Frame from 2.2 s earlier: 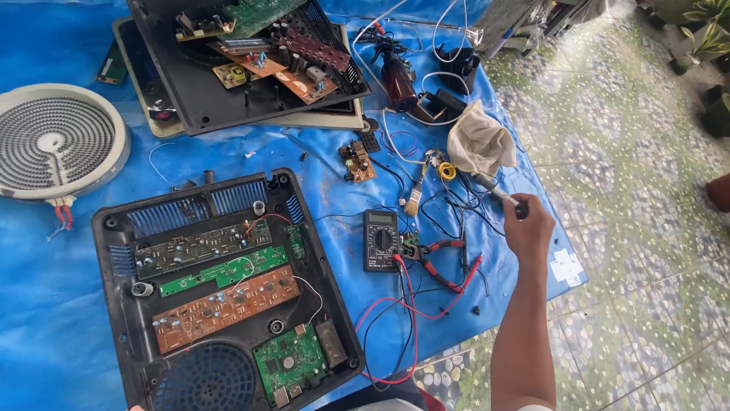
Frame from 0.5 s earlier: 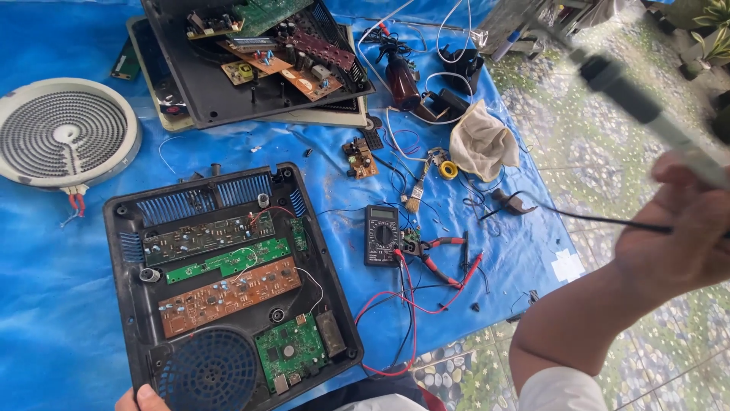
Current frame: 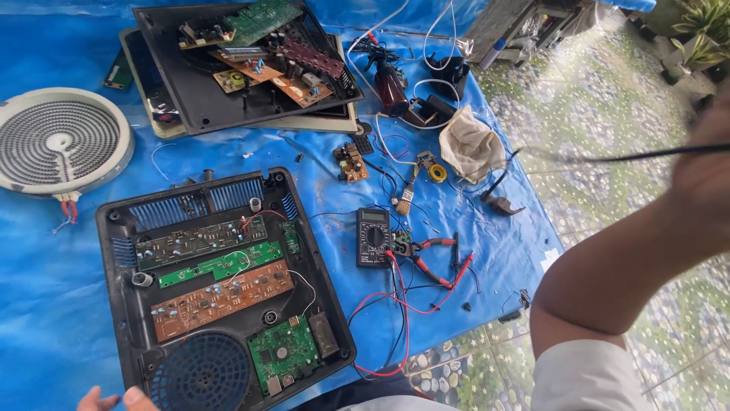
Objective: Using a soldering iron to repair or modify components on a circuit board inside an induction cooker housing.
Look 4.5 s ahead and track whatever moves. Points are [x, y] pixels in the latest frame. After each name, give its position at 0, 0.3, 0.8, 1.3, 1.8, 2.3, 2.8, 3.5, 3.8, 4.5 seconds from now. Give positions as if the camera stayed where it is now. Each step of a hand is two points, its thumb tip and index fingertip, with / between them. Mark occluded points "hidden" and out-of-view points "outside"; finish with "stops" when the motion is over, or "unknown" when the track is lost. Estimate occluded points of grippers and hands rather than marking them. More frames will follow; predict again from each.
white-handled soldering iron: [458, 217] [317, 308] [282, 357] [332, 360] [318, 306] [282, 256] [271, 247] stops
right hand: [687, 143]/[662, 130] [390, 312]/[364, 303] [371, 357]/[373, 345] [348, 354]/[343, 342] [308, 310]/[303, 303] [256, 266]/[256, 263] [250, 254]/[252, 249] stops

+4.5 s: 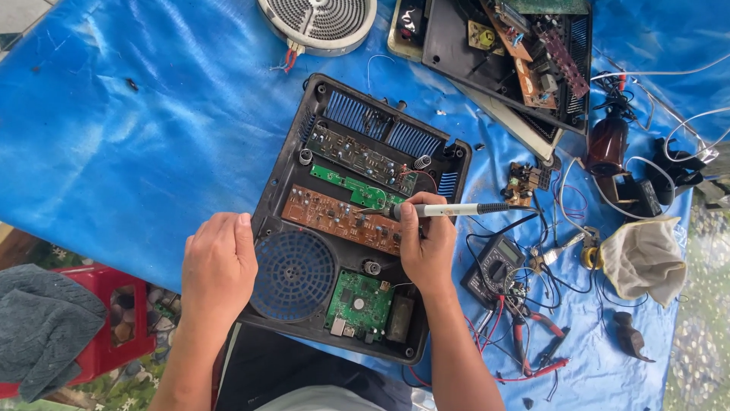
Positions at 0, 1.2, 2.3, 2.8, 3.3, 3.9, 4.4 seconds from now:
left hand: [243, 218]/[251, 230] [244, 215]/[245, 226] [248, 224]/[248, 245] [248, 224]/[249, 248] [249, 225]/[251, 244] [251, 224]/[255, 236] [248, 222]/[252, 232]
right hand: [409, 203]/[406, 203] [402, 219]/[404, 227] [403, 214]/[405, 217] [402, 212]/[404, 216] [401, 211]/[404, 214] [403, 210]/[405, 217] [402, 208]/[402, 222]

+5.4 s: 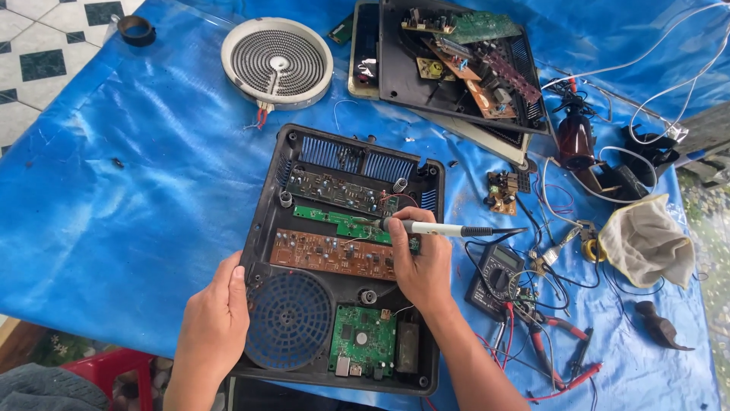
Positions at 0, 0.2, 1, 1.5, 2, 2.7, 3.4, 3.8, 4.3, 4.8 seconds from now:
white-handled soldering iron: [420, 227] [419, 227] [436, 226] [419, 226] [414, 226] [413, 226] [413, 227] [421, 226] [431, 226] [429, 225]
left hand: [240, 274]/[246, 254] [240, 274]/[246, 254] [240, 274]/[246, 254] [240, 275]/[245, 254] [239, 274]/[247, 254] [239, 275]/[243, 255] [239, 275]/[247, 256] [242, 274]/[242, 249] [259, 251]/[239, 225] [254, 254]/[247, 238]
right hand: [392, 224]/[395, 222] [391, 223]/[394, 220] [411, 220]/[410, 220] [391, 222]/[395, 221] [387, 223]/[390, 219] [385, 224]/[389, 221] [386, 223]/[388, 220] [395, 222]/[396, 216] [414, 219]/[406, 214] [409, 215]/[403, 213]

